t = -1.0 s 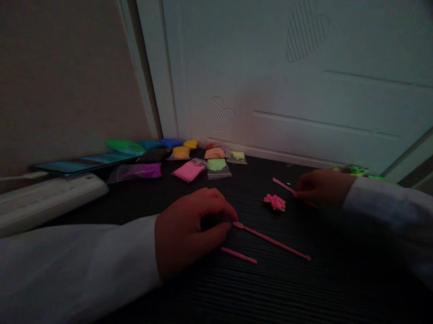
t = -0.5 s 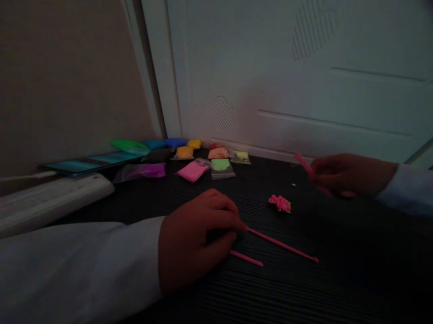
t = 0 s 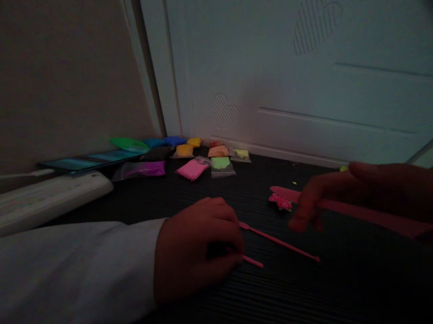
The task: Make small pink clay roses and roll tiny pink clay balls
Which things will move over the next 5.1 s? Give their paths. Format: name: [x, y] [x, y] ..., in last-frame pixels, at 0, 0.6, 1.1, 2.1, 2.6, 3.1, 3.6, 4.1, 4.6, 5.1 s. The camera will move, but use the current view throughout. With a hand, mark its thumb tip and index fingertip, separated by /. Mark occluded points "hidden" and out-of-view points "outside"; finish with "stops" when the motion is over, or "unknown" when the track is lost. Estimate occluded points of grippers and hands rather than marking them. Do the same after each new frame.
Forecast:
pink plastic clay knife: [345, 209] [285, 220] [302, 178] [268, 237] [261, 238] [259, 238] [259, 236] [266, 227] [269, 222] [267, 219]
pink ball-tipped sculpting tool: [279, 242] [274, 237] [297, 194] [301, 200] stops
pink clay strip: [248, 259] [248, 255] [241, 230] [237, 241] [235, 240] [238, 238] [234, 227] [237, 229] [244, 234] [247, 228]
left hand: [236, 258]/[242, 260] [236, 250]/[241, 254] [232, 233]/[238, 232] [237, 230]/[246, 222] [233, 232]/[253, 232] [234, 231]/[247, 234] [229, 234]/[243, 231] [232, 237]/[251, 226] [236, 240]/[250, 235] [239, 231]/[252, 225]
right hand: [342, 156]/[306, 216] [294, 239]/[285, 241] [298, 192]/[300, 190] [288, 253]/[259, 238] [286, 258]/[259, 242] [282, 250]/[265, 256] [281, 249]/[255, 233] [283, 243]/[263, 225] [281, 234]/[262, 217] [281, 230]/[263, 214]

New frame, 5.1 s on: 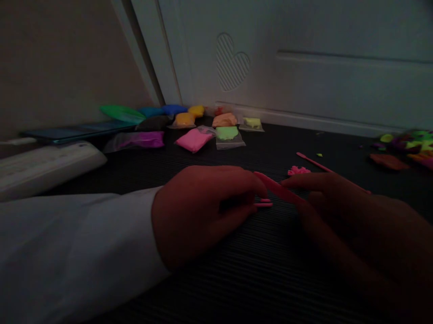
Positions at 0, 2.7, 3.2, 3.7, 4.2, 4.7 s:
pink plastic clay knife: [288, 194] [289, 231] [269, 234] [263, 231] [295, 177] [320, 155]
pink clay strip: [260, 205] [254, 205] [251, 206] [247, 208] [242, 209] [239, 211]
left hand: [250, 208]/[266, 201] [243, 205]/[251, 205] [245, 207]/[249, 208] [243, 208]/[247, 209] [235, 206]/[244, 204] [255, 208]/[256, 202]
right hand: [306, 209]/[282, 188] [305, 312]/[301, 271] [283, 270]/[286, 274] [274, 287]/[284, 280] [327, 213]/[307, 213] [328, 157]/[303, 154]

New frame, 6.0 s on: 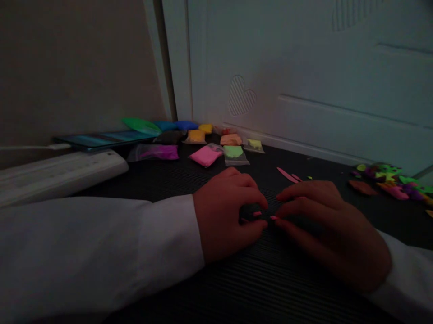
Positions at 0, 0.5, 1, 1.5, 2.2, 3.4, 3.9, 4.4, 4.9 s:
small pink clay piece: [275, 219] [278, 226] [279, 226] [279, 230] hidden [271, 231] [272, 231] [279, 239] [286, 248]
small pink clay piece: [273, 218] [275, 225] [276, 224] [276, 225] [276, 226] [241, 202] [242, 202] [248, 195] hidden
left hand: [264, 220]/[269, 210] [273, 228]/[277, 228] [275, 227]/[276, 225] [271, 231]/[276, 232] [272, 227]/[276, 230] [235, 198]/[245, 201] [240, 201]/[243, 201] [246, 197]/[255, 190] [253, 198]/[249, 196]
right hand: [286, 222]/[280, 220] [291, 240]/[284, 229] [288, 239]/[282, 230] [288, 242]/[282, 232] [288, 242]/[285, 225] [286, 239]/[277, 238] [284, 239]/[265, 224] [293, 244]/[282, 247] [285, 254]/[290, 256]

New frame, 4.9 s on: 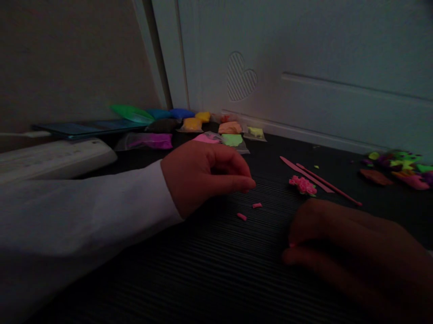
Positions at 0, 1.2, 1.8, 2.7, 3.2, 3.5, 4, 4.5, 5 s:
small pink clay piece: [292, 244] [298, 241] [286, 218] hidden hidden hidden [292, 222] [290, 221] [288, 224]
small pink clay piece: hidden hidden hidden [247, 185] hidden hidden hidden hidden [233, 183]
left hand: [254, 189]/[250, 187] [256, 178]/[251, 189] [249, 178]/[260, 163] [253, 195]/[251, 191] [246, 191]/[253, 190] [243, 189]/[257, 188] [237, 181]/[251, 180] [241, 187]/[249, 182] [247, 192]/[255, 188]
right hand: [291, 251]/[296, 253] [298, 249]/[295, 250] [295, 227]/[282, 222] [297, 223]/[281, 219] [295, 222]/[282, 215] [298, 219]/[280, 212] [294, 224]/[290, 221] [297, 228]/[289, 224] [291, 233]/[287, 229]

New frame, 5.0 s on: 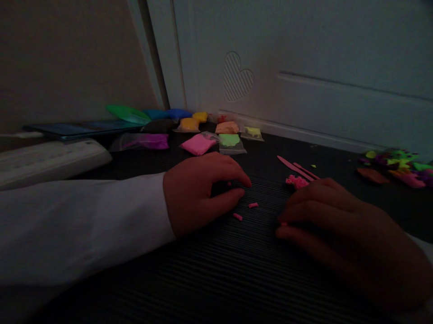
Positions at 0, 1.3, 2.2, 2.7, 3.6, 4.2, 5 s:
small pink clay piece: [253, 205] [253, 192] [253, 190] [250, 185] [246, 186] [244, 187] [245, 194]
left hand: [242, 192]/[251, 188] [248, 195]/[252, 194] [248, 195]/[260, 191] [245, 186]/[258, 184] [249, 184]/[252, 184] [240, 190]/[253, 184] [244, 193]/[254, 194]
right hand: [286, 233]/[282, 230] [291, 221]/[272, 209] [292, 222]/[274, 216] [291, 222]/[273, 214] [292, 222]/[273, 209] [291, 222]/[272, 210] [291, 223]/[273, 215]

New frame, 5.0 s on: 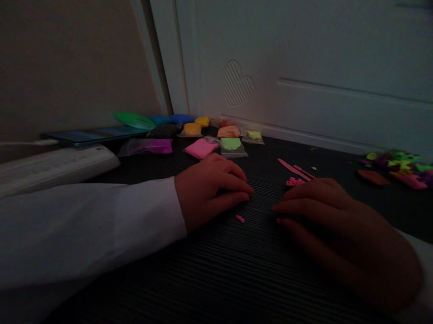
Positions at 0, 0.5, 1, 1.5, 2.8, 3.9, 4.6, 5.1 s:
pink clay strip: [240, 219] [244, 224] hidden hidden hidden [253, 199] [248, 215] [248, 215]
left hand: [246, 195]/[256, 196] [244, 220]/[250, 227] [245, 188]/[248, 180] [250, 180]/[254, 188] [256, 201]/[247, 197] [246, 200]/[269, 189] [230, 181]/[248, 167] [235, 190]/[236, 189]

